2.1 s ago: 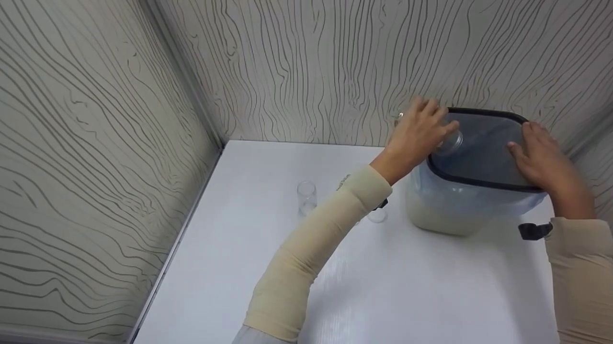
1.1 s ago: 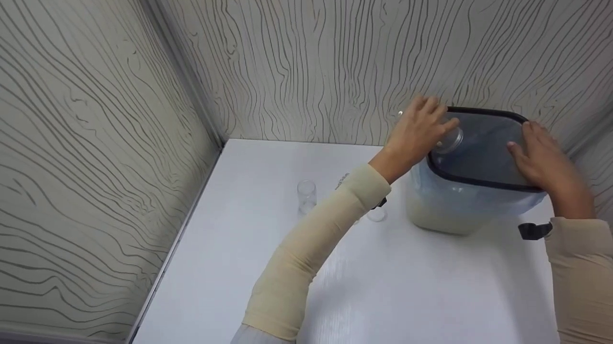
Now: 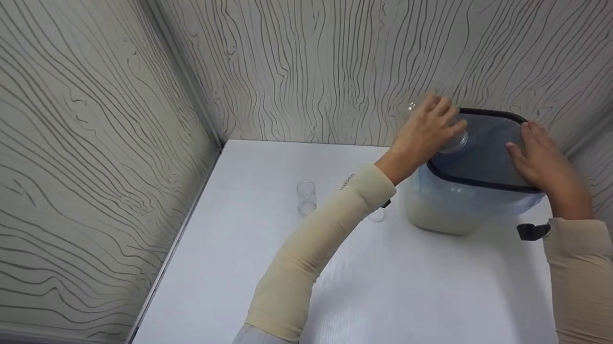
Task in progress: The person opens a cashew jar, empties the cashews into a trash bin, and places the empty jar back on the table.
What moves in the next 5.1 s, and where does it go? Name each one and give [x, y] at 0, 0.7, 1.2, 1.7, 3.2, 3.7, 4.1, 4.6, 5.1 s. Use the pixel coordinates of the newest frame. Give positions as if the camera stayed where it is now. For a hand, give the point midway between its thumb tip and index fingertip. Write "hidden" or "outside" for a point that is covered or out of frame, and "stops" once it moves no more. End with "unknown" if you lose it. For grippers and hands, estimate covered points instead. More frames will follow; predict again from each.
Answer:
clear plastic jar: [437, 125] [442, 122] [442, 122] [440, 123] [433, 131] [426, 130] [418, 128] [410, 127] [403, 126]
left hand: [454, 135] [460, 136] [459, 136] [457, 136] [443, 136] [439, 135] [433, 135] [424, 133] [414, 130]

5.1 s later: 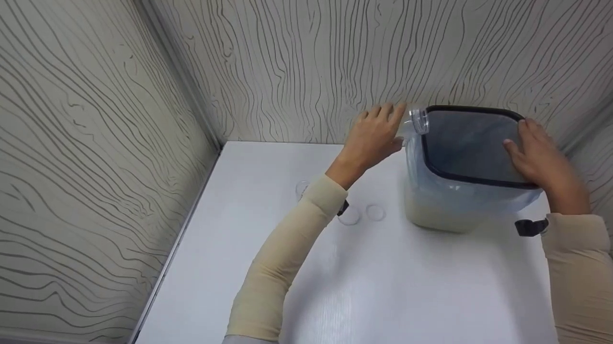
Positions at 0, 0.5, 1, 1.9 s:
clear plastic jar: [399, 125] [391, 124] [379, 120] [355, 118]
left hand: [411, 129] [397, 128] [382, 126] [360, 126]

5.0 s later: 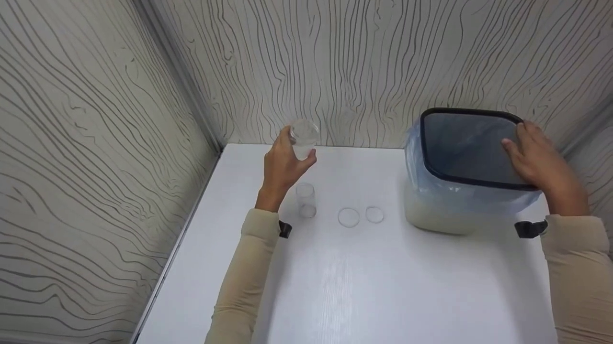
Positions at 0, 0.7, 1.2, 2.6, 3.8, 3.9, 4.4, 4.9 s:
clear plastic jar: [304, 139] [295, 145] [289, 149] [278, 162] [272, 172] [273, 172] [273, 178] [273, 182]
left hand: [310, 148] [302, 154] [297, 158] [287, 170] [283, 180] [283, 182] [283, 186] [285, 191]

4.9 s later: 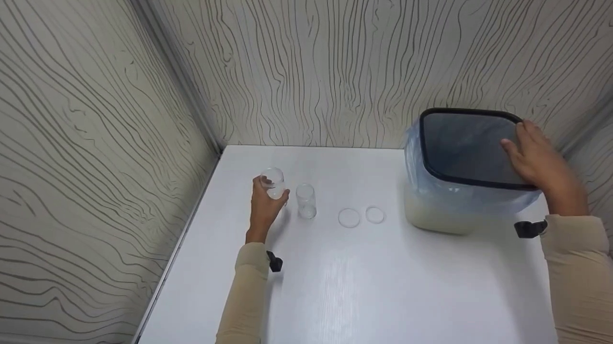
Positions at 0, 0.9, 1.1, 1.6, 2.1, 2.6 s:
clear plastic jar: [273, 183] [275, 189] [276, 191] [277, 194] stops
left hand: [285, 192] [287, 197] [287, 199] [289, 201] stops

